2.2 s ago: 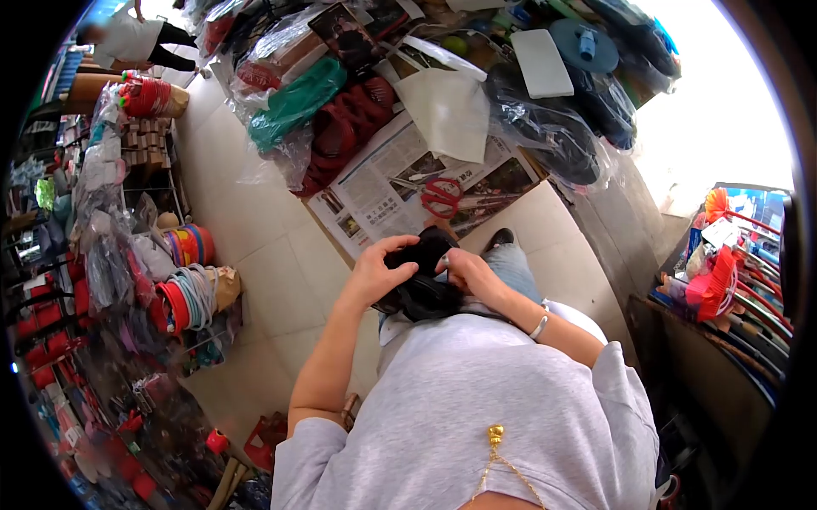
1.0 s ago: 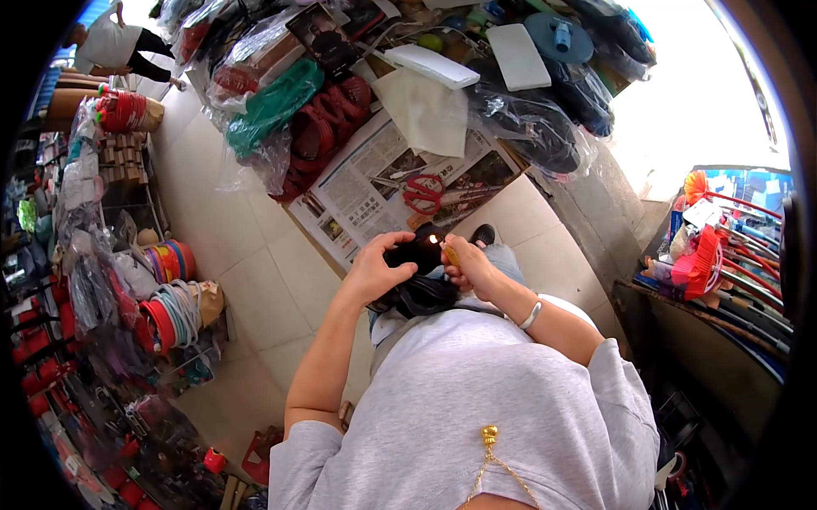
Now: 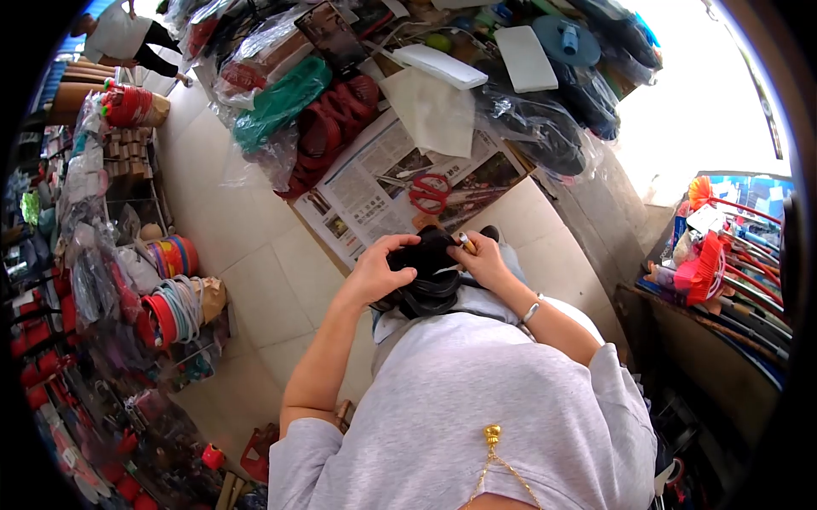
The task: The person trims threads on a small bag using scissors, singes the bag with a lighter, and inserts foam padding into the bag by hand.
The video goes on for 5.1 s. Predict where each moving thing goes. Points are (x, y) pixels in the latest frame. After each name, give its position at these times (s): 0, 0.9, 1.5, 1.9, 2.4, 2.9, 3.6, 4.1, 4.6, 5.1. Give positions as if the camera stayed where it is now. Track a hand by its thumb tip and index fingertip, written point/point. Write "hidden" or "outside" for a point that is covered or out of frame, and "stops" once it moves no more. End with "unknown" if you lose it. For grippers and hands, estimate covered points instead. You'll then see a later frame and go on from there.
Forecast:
small black zippered bag: (428, 268) (442, 255) (441, 259) (441, 258) (442, 257) (439, 253) (431, 269) (419, 252) (423, 254) (437, 240)
yellow lighter: (467, 244) (475, 230) (462, 245) (462, 244) (466, 245) (493, 235) (506, 227) (490, 250) (495, 313) (488, 285)
left hand: (413, 273)/(415, 242) (428, 265)/(428, 231) (431, 265)/(428, 230) (431, 265)/(428, 230) (431, 263)/(421, 228) (417, 261)/(411, 230) (382, 265)/(378, 232) (382, 242)/(364, 225) (376, 226)/(354, 228) (397, 226)/(378, 224)
right hand: (446, 250)/(455, 251) (475, 210)/(470, 232) (457, 228)/(457, 249) (457, 225)/(456, 247) (460, 227)/(458, 251) (472, 232)/(481, 240) (489, 253)/(471, 211) (461, 275)/(470, 215) (471, 318)/(472, 301) (480, 296)/(475, 276)

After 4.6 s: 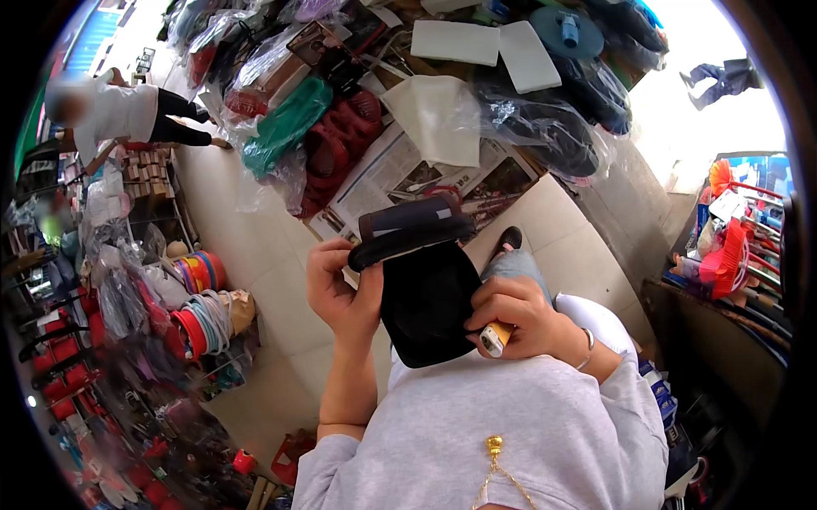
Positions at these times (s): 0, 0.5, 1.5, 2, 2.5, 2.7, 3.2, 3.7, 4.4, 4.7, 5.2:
small black zippered bag: (421, 280) (439, 262) (609, 264) (601, 273) (590, 273) (572, 273) (545, 263) (499, 264) (454, 232) (424, 218) (423, 209)
yellow lighter: (497, 335) (494, 303) (621, 329) (620, 325) (631, 296) (615, 265) (596, 253) (554, 248) (503, 242) (483, 212) (473, 258)
left hand: (374, 255)/(353, 258) (398, 251)/(379, 250) (596, 233)/(604, 213) (587, 252)/(585, 233) (566, 269)/(565, 252) (558, 270)/(559, 249) (520, 257)/(509, 232) (457, 268)/(455, 247) (415, 240)/(412, 234) (391, 224)/(380, 220) (388, 189)/(380, 194)
right hand: (473, 340)/(472, 324) (486, 315)/(479, 296) (614, 315)/(620, 305) (614, 315)/(621, 305) (620, 300)/(617, 292) (601, 263)/(594, 259) (563, 262)/(574, 254) (524, 265)/(536, 248) (494, 236)/(495, 227) (460, 222)/(466, 209) (460, 267)/(458, 246)

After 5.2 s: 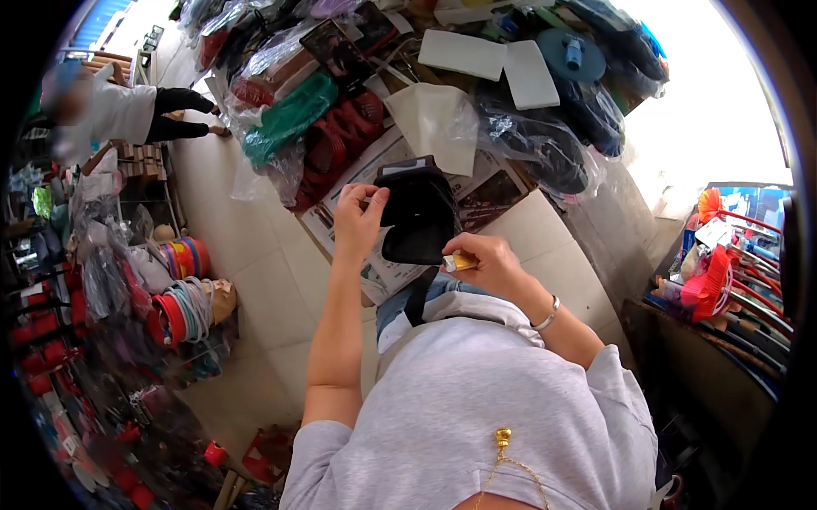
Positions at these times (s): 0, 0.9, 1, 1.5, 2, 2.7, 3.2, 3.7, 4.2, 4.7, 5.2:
small black zippered bag: (416, 212) (524, 217) (569, 235) (623, 271) (392, 231) (319, 238) (334, 239) (338, 236) (311, 242) (308, 244) (320, 231)
yellow lighter: (461, 261) (535, 302) (564, 322) (606, 339) (540, 241) (430, 186) stops
white foam pad: (530, 75) (530, 75) (530, 75) (530, 75) (530, 75) (530, 75) (538, 71) (401, 152) (324, 244) (318, 263) (326, 263)
left hand: (385, 189)/(376, 194) (517, 165)/(502, 173) (583, 181)/(566, 181) (641, 237)/(631, 232) (340, 232)/(343, 239) (317, 257)/(316, 259) (347, 263)/(335, 265) (348, 252)/(335, 248) (334, 275)/(293, 250) (345, 272)/(298, 252) (336, 272)/(299, 249)
right hand: (448, 270)/(447, 249) (529, 299)/(541, 286) (553, 317)/(570, 306) (599, 332)/(613, 325) (536, 249)/(535, 241) (449, 163)/(454, 137) (537, 95)/(567, 79) (449, 137)/(420, 103) (345, 233)/(310, 237) (325, 260)/(292, 260) (353, 271)/(323, 259)

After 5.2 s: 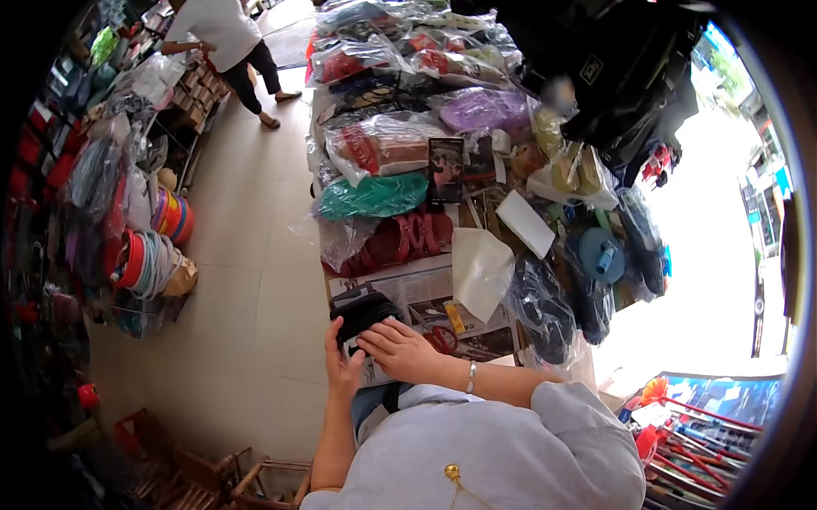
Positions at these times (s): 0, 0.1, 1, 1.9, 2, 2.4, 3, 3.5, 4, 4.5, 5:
small black zippered bag: (365, 315) (367, 313) (372, 326) (372, 328) (372, 326) (365, 327) (366, 327) (370, 324) (374, 327) (367, 335) (371, 335)
white foam pad: (356, 343) (357, 341) (384, 339) (383, 339) (383, 342) (375, 344) (373, 344) (378, 344) (384, 341) (376, 350) (377, 350)
white foam pad: (525, 223) (525, 223) (508, 219) (367, 319) (369, 323) (364, 323) (369, 325) (372, 324) (376, 321) (365, 334) (368, 334)
left hand: (363, 355)/(339, 319) (362, 351)/(341, 319) (372, 355)/(362, 338) (375, 354)/(363, 336) (375, 353)/(363, 335) (371, 354)/(360, 335) (351, 325)/(338, 307) (353, 328)/(343, 307) (358, 330)/(342, 309) (355, 336)/(345, 323) (354, 336)/(350, 322)
right hand: (379, 361)/(361, 340) (380, 363)/(362, 341) (508, 232)/(508, 216) (413, 332)/(375, 314) (416, 343)/(378, 323) (401, 347)/(372, 321) (388, 335)/(368, 325) (395, 323)/(383, 312) (408, 328)/(400, 303) (399, 326)/(398, 319) (401, 331)/(398, 324)

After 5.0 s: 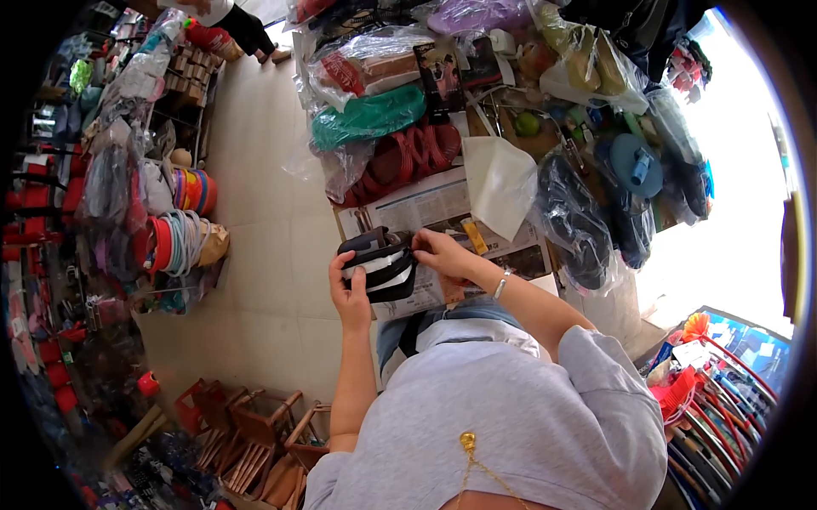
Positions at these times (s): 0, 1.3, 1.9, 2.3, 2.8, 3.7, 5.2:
small black zippered bag: (379, 265) (379, 267) (374, 263) (383, 258) (375, 259) (384, 266) (416, 269)
white foam pad: (389, 280) (393, 281) (389, 279) (387, 277) (384, 274) hidden (419, 288)
left hand: (357, 269)/(351, 253) (369, 269)/(357, 255) (395, 275)/(382, 259) (385, 261)/(379, 254) (361, 264)/(359, 265) (369, 269)/(370, 272) (427, 307)/(391, 252)
right hand: (414, 257)/(411, 249) (411, 251)/(406, 245) (386, 264)/(382, 261) (408, 266)/(394, 247) (404, 260)/(389, 242) (380, 274)/(365, 256) (450, 260)/(445, 255)

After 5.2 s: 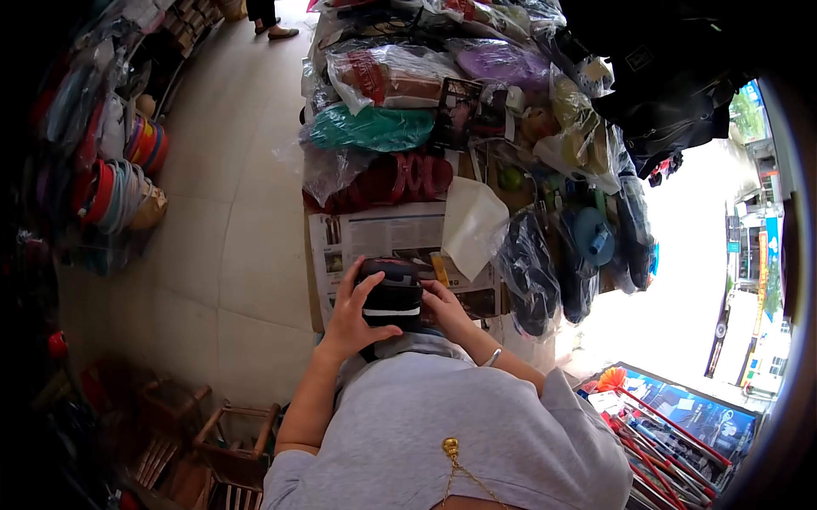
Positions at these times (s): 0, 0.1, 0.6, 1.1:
right hand: (420, 290)/(413, 283) (418, 292)/(413, 285) (409, 304)/(408, 294) (414, 295)/(409, 296)

